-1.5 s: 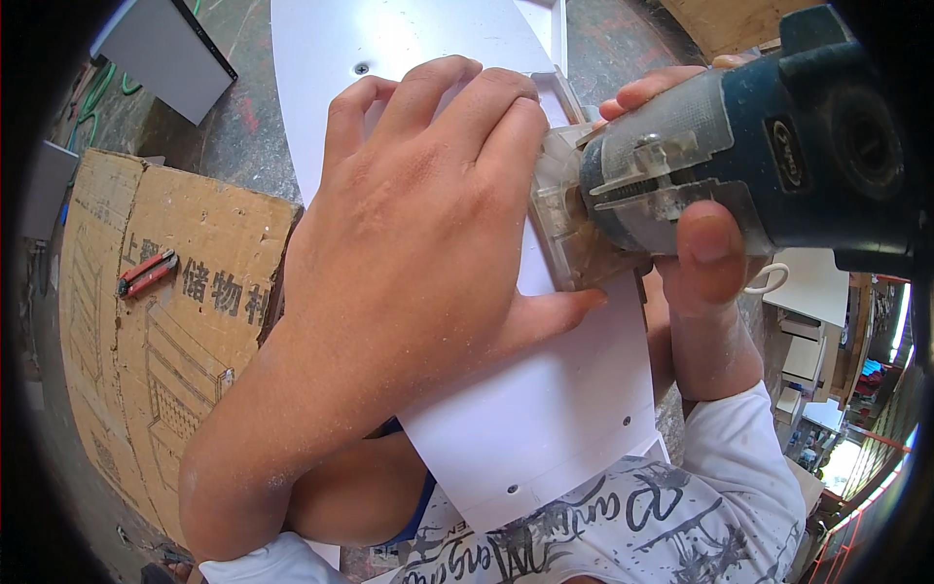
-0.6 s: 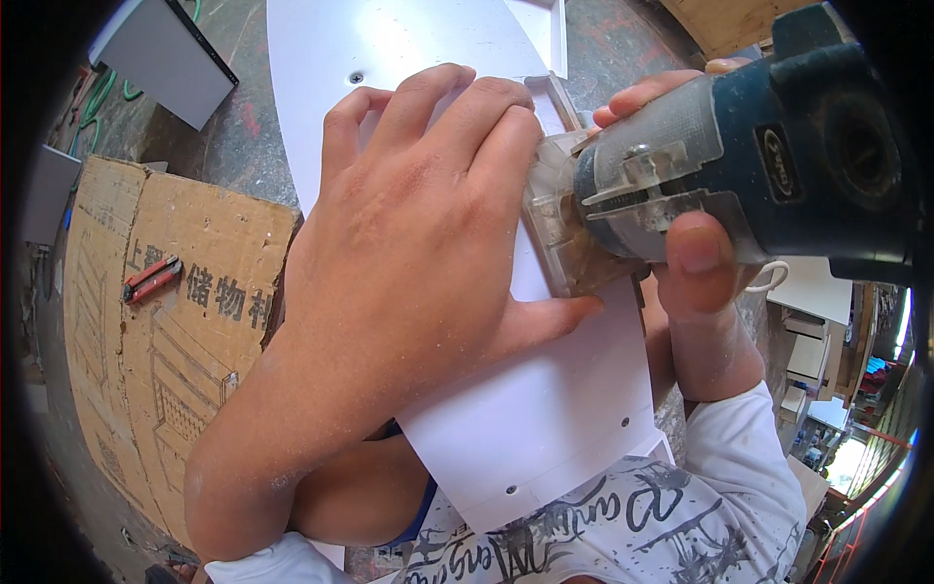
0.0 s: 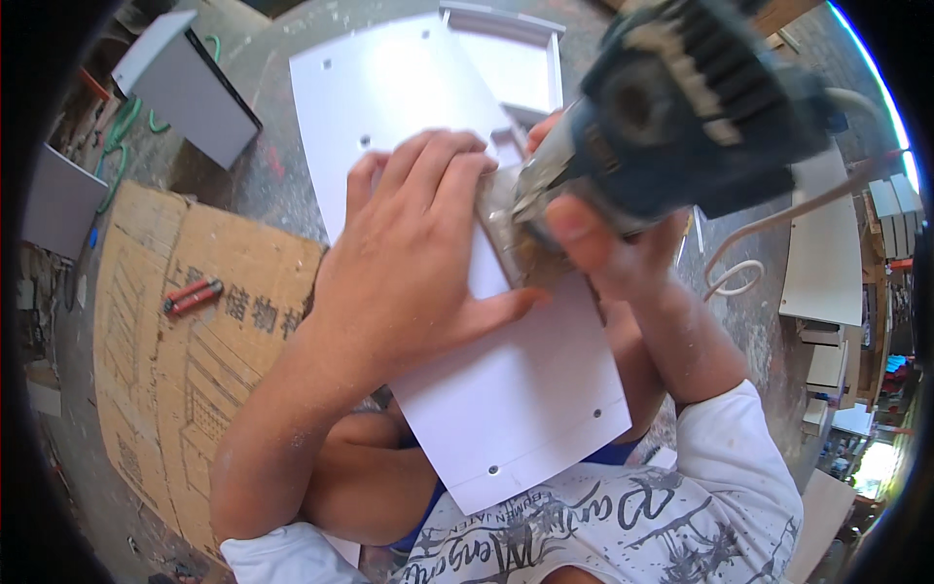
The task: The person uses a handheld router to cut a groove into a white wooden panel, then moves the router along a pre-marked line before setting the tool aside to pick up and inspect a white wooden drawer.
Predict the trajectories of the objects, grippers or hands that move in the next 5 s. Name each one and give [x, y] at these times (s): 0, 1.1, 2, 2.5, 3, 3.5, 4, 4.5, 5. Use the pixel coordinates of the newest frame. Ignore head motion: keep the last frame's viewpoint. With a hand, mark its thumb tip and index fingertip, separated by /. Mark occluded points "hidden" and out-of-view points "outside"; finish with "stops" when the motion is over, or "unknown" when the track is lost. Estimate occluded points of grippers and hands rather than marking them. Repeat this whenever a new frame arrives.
dark teal handheld router: [642, 146] [593, 112] [622, 144] [627, 144] [628, 143] [634, 140] [745, 130] [742, 285] [694, 297]
deep white drawer with grooved front: [445, 255] [481, 280] [459, 277] [459, 277] [457, 279] [457, 278] [467, 264] [403, 240] [378, 249]
left hand: [512, 286]/[485, 153] [592, 197]/[534, 22] [513, 278]/[494, 180] [521, 273]/[498, 174] [528, 269]/[499, 173] [532, 264]/[502, 167] [539, 293]/[499, 111] [480, 356]/[405, 217] [520, 335]/[489, 316]
right hand: [556, 226]/[583, 107] [504, 218]/[561, 91] [544, 194]/[565, 111] [545, 184]/[559, 124] [557, 178]/[572, 119] [566, 171]/[580, 111] [788, 135]/[778, 93] [758, 279]/[747, 266] [712, 289]/[708, 291]

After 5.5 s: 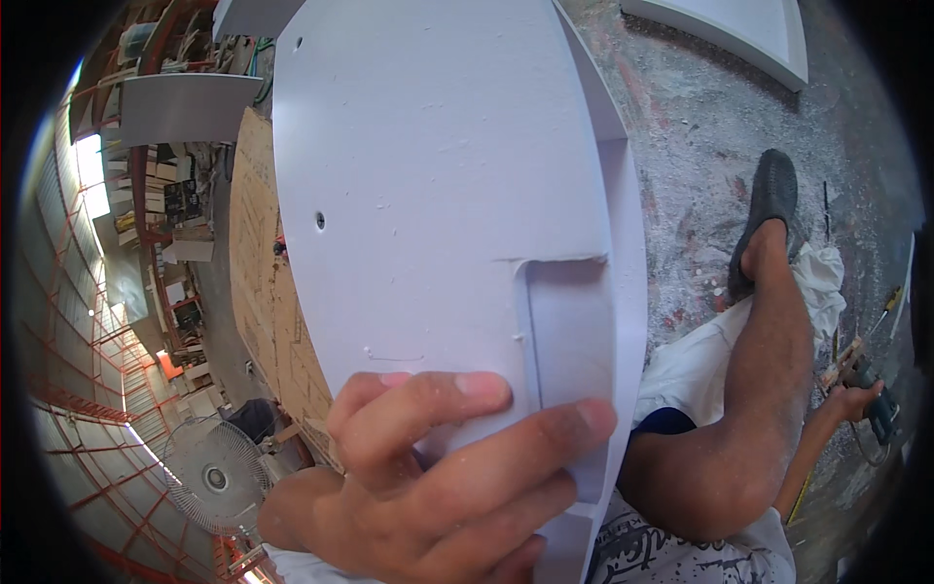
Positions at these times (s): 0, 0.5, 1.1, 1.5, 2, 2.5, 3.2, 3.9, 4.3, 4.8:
dark teal handheld router: [864, 387] [864, 384] [837, 394] [842, 398] [839, 392] [825, 380] [820, 374] [828, 389] stops
deep white drawer with grooved front: [460, 307] [501, 307] [484, 326] [472, 355] [550, 408] [576, 412] [558, 415] [494, 343] [506, 228] [523, 228]
left hand: [525, 539]/[544, 499] [616, 539]/[557, 483] [474, 515]/[456, 458] [507, 522]/[499, 463] [596, 475]/[640, 406] [571, 374]/[623, 249] [542, 572]/[542, 521] [509, 527]/[560, 512] [528, 560]/[566, 540] [527, 568]/[562, 530]
right hand: [877, 381]/[874, 379] [876, 377]/[874, 381] [854, 387]/[839, 389] [856, 392]/[841, 392] [854, 384]/[835, 383] [844, 376]/[828, 362] [836, 381]/[823, 371] [872, 416]/[875, 411] [850, 448]/[852, 445] [857, 438]/[859, 436]

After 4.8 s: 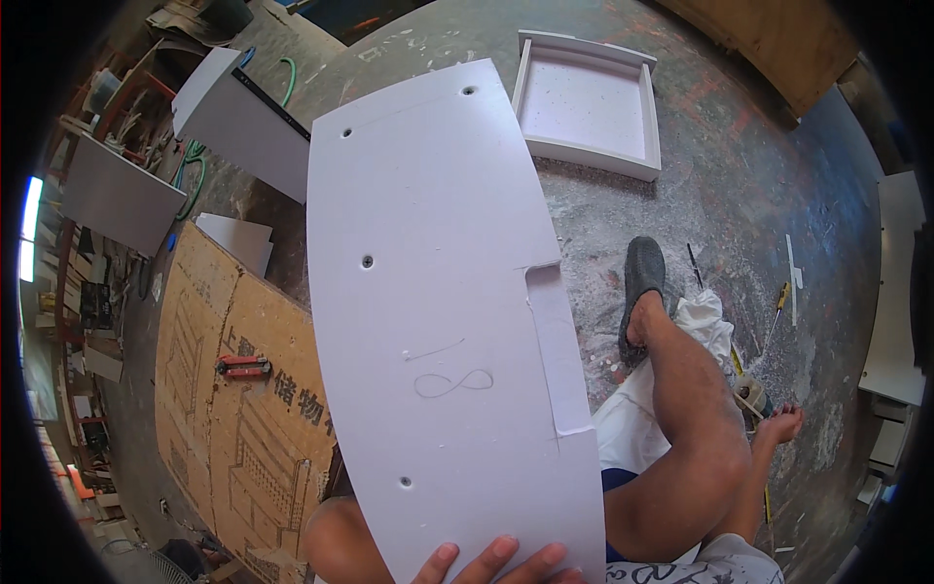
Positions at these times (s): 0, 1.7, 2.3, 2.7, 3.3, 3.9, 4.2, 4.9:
deep white drawer with grooved front: [452, 336] [458, 144] [453, 177] [450, 269] [803, 438] outside outside outside
left hand: outside/[553, 562] [430, 107]/[477, 36] [505, 324]/[562, 269] [518, 476]/[581, 446] [558, 545]/[537, 525] outside/[770, 489] [587, 298]/[603, 216] [537, 170]/[567, 169]
right hand: [799, 411]/[801, 408] [833, 514]/[838, 507] [705, 190]/[682, 162] [469, 148]/[472, 131] unknown

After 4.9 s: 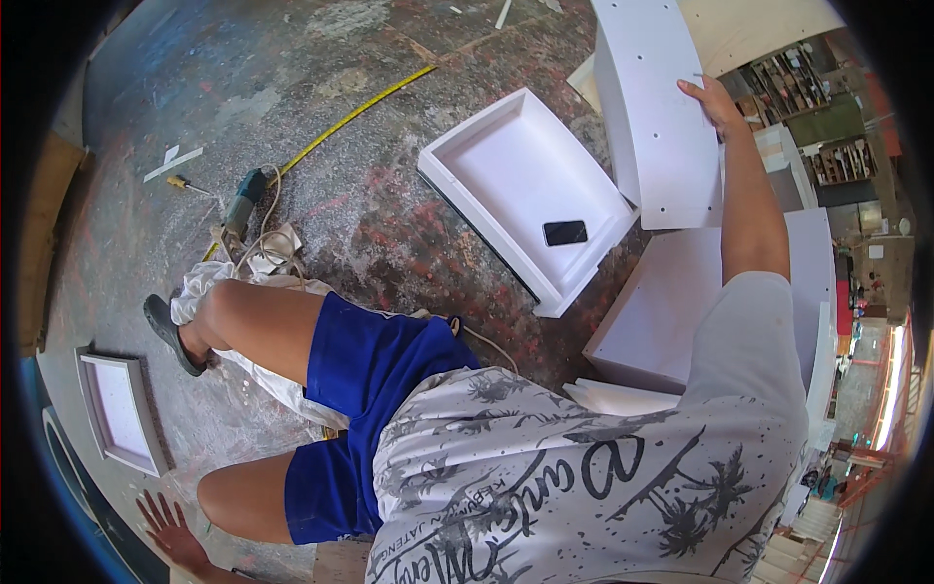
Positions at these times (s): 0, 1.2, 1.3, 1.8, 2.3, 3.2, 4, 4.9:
deep white drawer with grooved front: [657, 109] [544, 176] [543, 176] [547, 185] [542, 184] stops
left hand: [144, 533]/[138, 501] [175, 534]/[172, 499] [179, 530]/[175, 494] [180, 507]/[185, 480] unknown
right hand: [678, 81]/[676, 77] [497, 211]/[510, 197] [498, 211]/[512, 199] [512, 212]/[516, 211] [512, 211]/[515, 209] [511, 224]/[518, 212] [511, 243]/[520, 218] [449, 290]/[458, 254]

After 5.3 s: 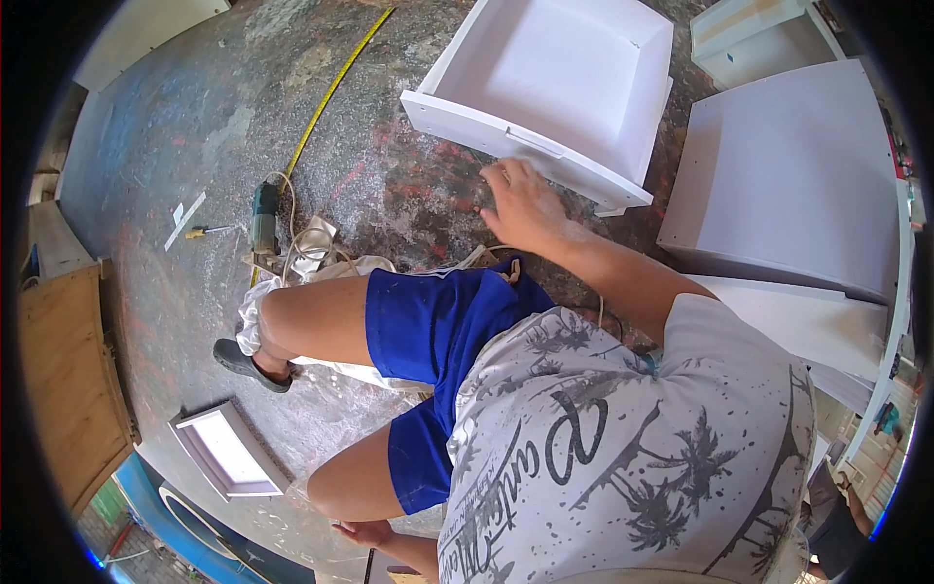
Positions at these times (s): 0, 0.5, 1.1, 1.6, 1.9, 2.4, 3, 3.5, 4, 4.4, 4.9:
shallow white drawer: [228, 450] [228, 450] [228, 450] [228, 450] [228, 450] [228, 450] [245, 435] [267, 417] stops
left hand: [333, 525]/[333, 500] [343, 523]/[339, 499] [453, 462]/[451, 440] [498, 514]/[484, 488] [441, 545]/[438, 581] [426, 553]/outside [418, 555]/outside [442, 551]/outside [441, 557]/outside [432, 557]/[438, 583] [429, 546]/[430, 577]
right hand: [488, 214]/[488, 175] [519, 153]/[527, 117] [392, 128]/[367, 99] [192, 357]/[175, 359] [239, 403]/[230, 405] [244, 422]/[232, 426] [273, 428]/[267, 414] [292, 385]/[292, 370] [312, 378]/[299, 378] [323, 367]/[308, 367] [299, 458]/[285, 444]

